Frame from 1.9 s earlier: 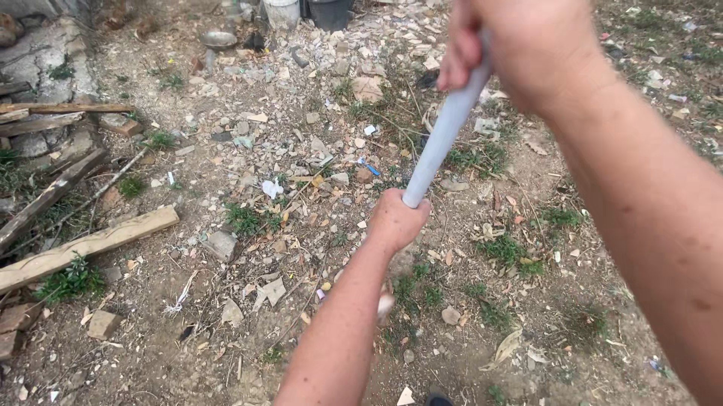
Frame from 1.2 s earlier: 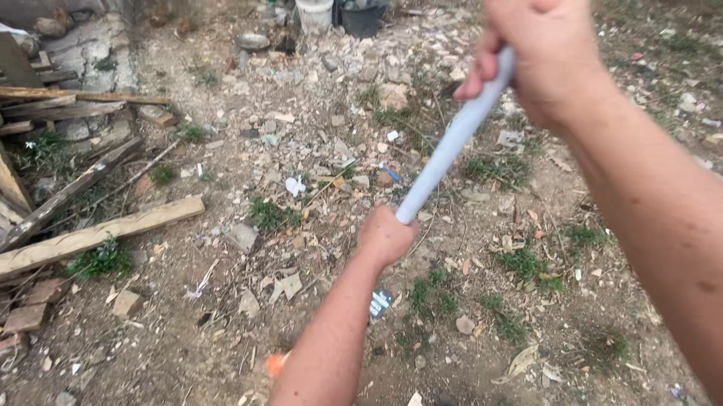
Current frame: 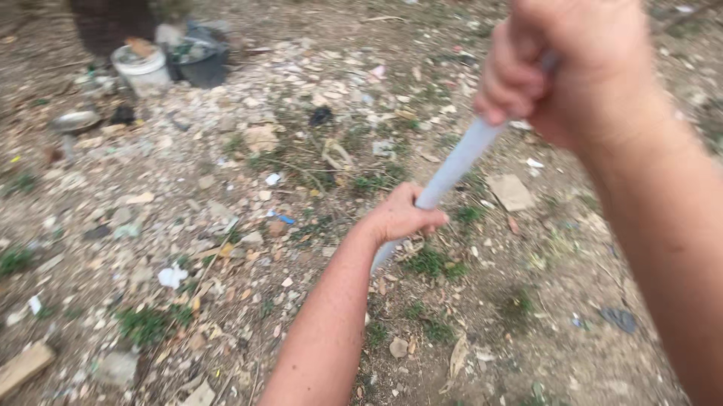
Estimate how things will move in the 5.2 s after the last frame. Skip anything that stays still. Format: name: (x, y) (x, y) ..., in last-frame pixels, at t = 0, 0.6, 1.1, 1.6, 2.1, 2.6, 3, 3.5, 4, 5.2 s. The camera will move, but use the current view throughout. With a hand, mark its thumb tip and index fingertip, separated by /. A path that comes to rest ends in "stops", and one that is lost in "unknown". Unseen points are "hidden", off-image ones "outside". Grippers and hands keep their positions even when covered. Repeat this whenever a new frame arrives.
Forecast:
broom with grey handle: (429, 198) (454, 176) (400, 159) (410, 249) (400, 349) outside outside outside outside outside
left hand: (445, 220)/(435, 222) (474, 207)/(466, 210) (424, 194)/(422, 195) (437, 301)/(429, 291) (440, 384)/(431, 371) outside outside outside outside outside
right hand: (528, 6)/(547, 72) (512, 38)/(501, 84) (432, 71)/(421, 113) (468, 96)/(443, 146) (424, 290)/(405, 344) (350, 390)/outside outside outside unknown

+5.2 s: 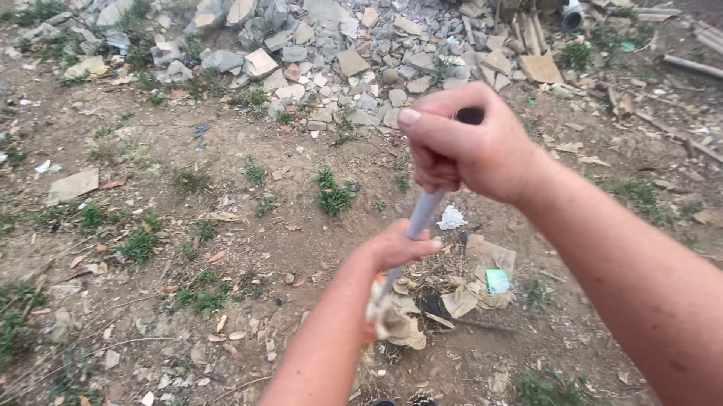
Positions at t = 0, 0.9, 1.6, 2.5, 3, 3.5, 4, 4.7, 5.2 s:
broom with grey handle: (416, 229) (336, 229) (480, 177) (586, 232) (658, 161) (594, 176) outside (656, 170) outside
black cigarette pack: (296, 280) (296, 280) (451, 277) (515, 264) (556, 256) (556, 256) (608, 246) (581, 270) (570, 280)
crumpled white tissue: (451, 218) (451, 218) (451, 218) (451, 218) (544, 219) (587, 212) (632, 205) (615, 222) (592, 228)
crumpled beige plastic sheet: (401, 321) (432, 317) (459, 308) (495, 318) (526, 305) stops
brown paper piece: (489, 257) (489, 257) (489, 257) (489, 257) (489, 257) hidden hidden (515, 246) (553, 263)
left hand: (438, 249)/(416, 256) (364, 250)/(361, 246) (507, 204)/(490, 209) (563, 246)/(549, 251) (599, 188)/(589, 188) (569, 198)/(558, 197) (692, 132)/(672, 142) (609, 196)/(589, 199) outside
right hand: (407, 131)/(443, 173) (345, 104)/(363, 155) outside/(526, 36) (690, 134)/(717, 180) outside (680, 110)/(692, 139) outside outside outside

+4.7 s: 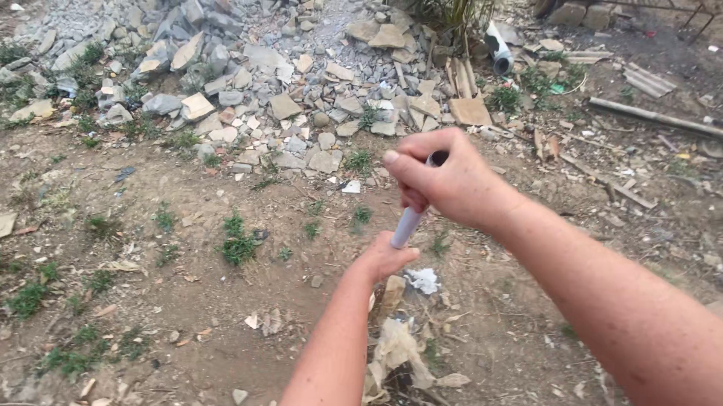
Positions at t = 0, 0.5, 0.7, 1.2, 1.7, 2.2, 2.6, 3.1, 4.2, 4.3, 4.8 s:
broom with grey handle: (401, 239) (520, 223) (443, 267) (451, 320) (374, 299) (293, 405) (375, 373) outside outside outside outside
black cigarette pack: (410, 327) (427, 331) (427, 331) (427, 331) (427, 331) (427, 331) (427, 331) (427, 331) hidden hidden hidden
crumpled white tissue: (423, 280) (438, 279) (438, 288) (438, 288) (438, 288) (438, 288) (438, 288) hidden hidden hidden hidden
crumpled beige plastic sheet: (395, 355) (395, 355) (395, 355) (441, 378) outside outside outside outside hidden hidden hidden
brown paper piece: (392, 293) (424, 311) (424, 311) (424, 311) (424, 311) (424, 311) (424, 311) (424, 311) hidden hidden hidden
left hand: (415, 254)/(403, 256) (500, 235)/(491, 241) (428, 274)/(418, 270) (463, 318)/(449, 323) (385, 291)/(375, 291) (325, 373)/(314, 377) (394, 317)/(386, 331) outside outside outside outside
right hand: (392, 163)/(416, 196) (626, 68)/(647, 99) (523, 185)/(531, 213) (443, 286)/(495, 300) (423, 152)/(443, 204) outside (202, 379)/(296, 394) outside unknown

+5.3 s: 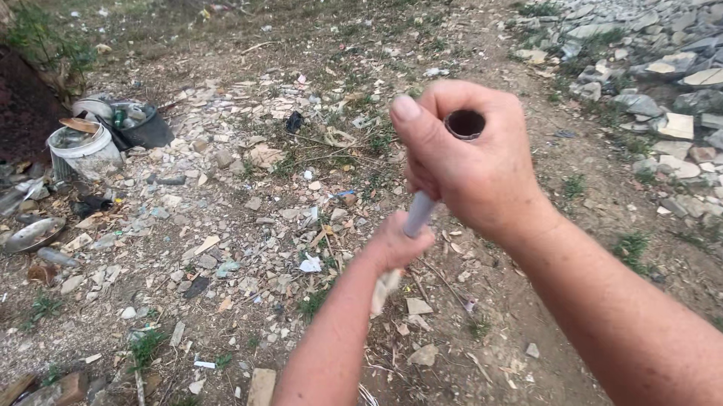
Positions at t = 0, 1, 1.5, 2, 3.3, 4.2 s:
broom with grey handle: (415, 226) (363, 171) (315, 215) (336, 171) (341, 200) (508, 284)
white paper scrap: (310, 264) (310, 264) (310, 264) hidden (338, 253) (419, 331)
left hand: (423, 241)/(416, 244) (399, 189)/(389, 199) (360, 215)/(354, 220) (367, 180)/(359, 185) (373, 188)/(375, 181) (499, 271)/(486, 264)
right hand: (406, 131)/(427, 175) (290, 39)/(321, 81) (267, 187)/(300, 196) (276, 81)/(308, 111) (306, 163)/(331, 182) (546, 240)/(575, 271)

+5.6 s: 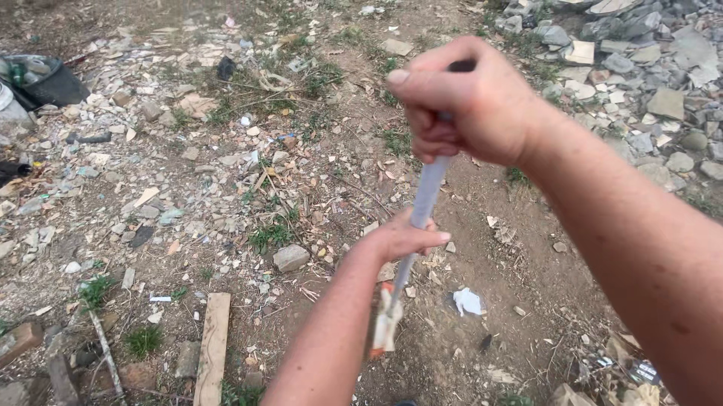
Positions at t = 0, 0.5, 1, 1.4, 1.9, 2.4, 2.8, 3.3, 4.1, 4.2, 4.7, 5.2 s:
broom with grey handle: (420, 219) (519, 208) outside outside outside (573, 351) (645, 403) outside (660, 365) (680, 365) outside outside
crumpled beige plastic sheet: (576, 397) (576, 397) (576, 397) (576, 397) (576, 397) (576, 397) (576, 397) (576, 397) (576, 397) (576, 397) outside outside
left hand: (448, 240)/(425, 243) (518, 225)/(498, 226) outside outside outside (529, 333)/(513, 320) (596, 359)/(565, 351) (467, 393)/(447, 369) (596, 338)/(579, 324) (612, 343)/(595, 330) outside outside
right hand: (394, 88)/(442, 129) (607, 112)/(623, 161) outside outside outside outside outside outside outside outside unknown

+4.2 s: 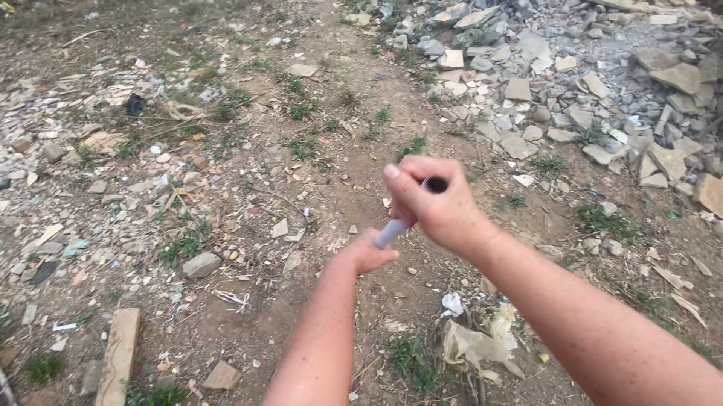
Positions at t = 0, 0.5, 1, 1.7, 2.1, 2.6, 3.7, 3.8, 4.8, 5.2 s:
broom with grey handle: (384, 237) (670, 200) (595, 206) (702, 123) (663, 161) outside (695, 178) outside (662, 148) (649, 148)
crumpled white tissue: (543, 289) (543, 289) (543, 289) (543, 289) (543, 289) (543, 289) outside outside outside hidden
crumpled beige plastic sheet: (474, 346) (534, 350) (629, 311) (629, 311) (629, 311) (629, 311) hidden hidden hidden hidden
brown paper piece: (509, 284) (509, 284) (509, 284) (509, 284) (509, 284) hidden (526, 349) (541, 309) stops
left hand: (398, 254)/(391, 250) (623, 233)/(608, 236) (569, 227)/(556, 212) (667, 147)/(645, 153) (640, 179)/(620, 182) outside (712, 196)/(691, 203) (646, 208)/(632, 211) (598, 167)/(585, 167) (593, 170)/(585, 178)
right hand: (389, 165)/(407, 201) outside (653, 189)/(654, 198) outside outside unknown

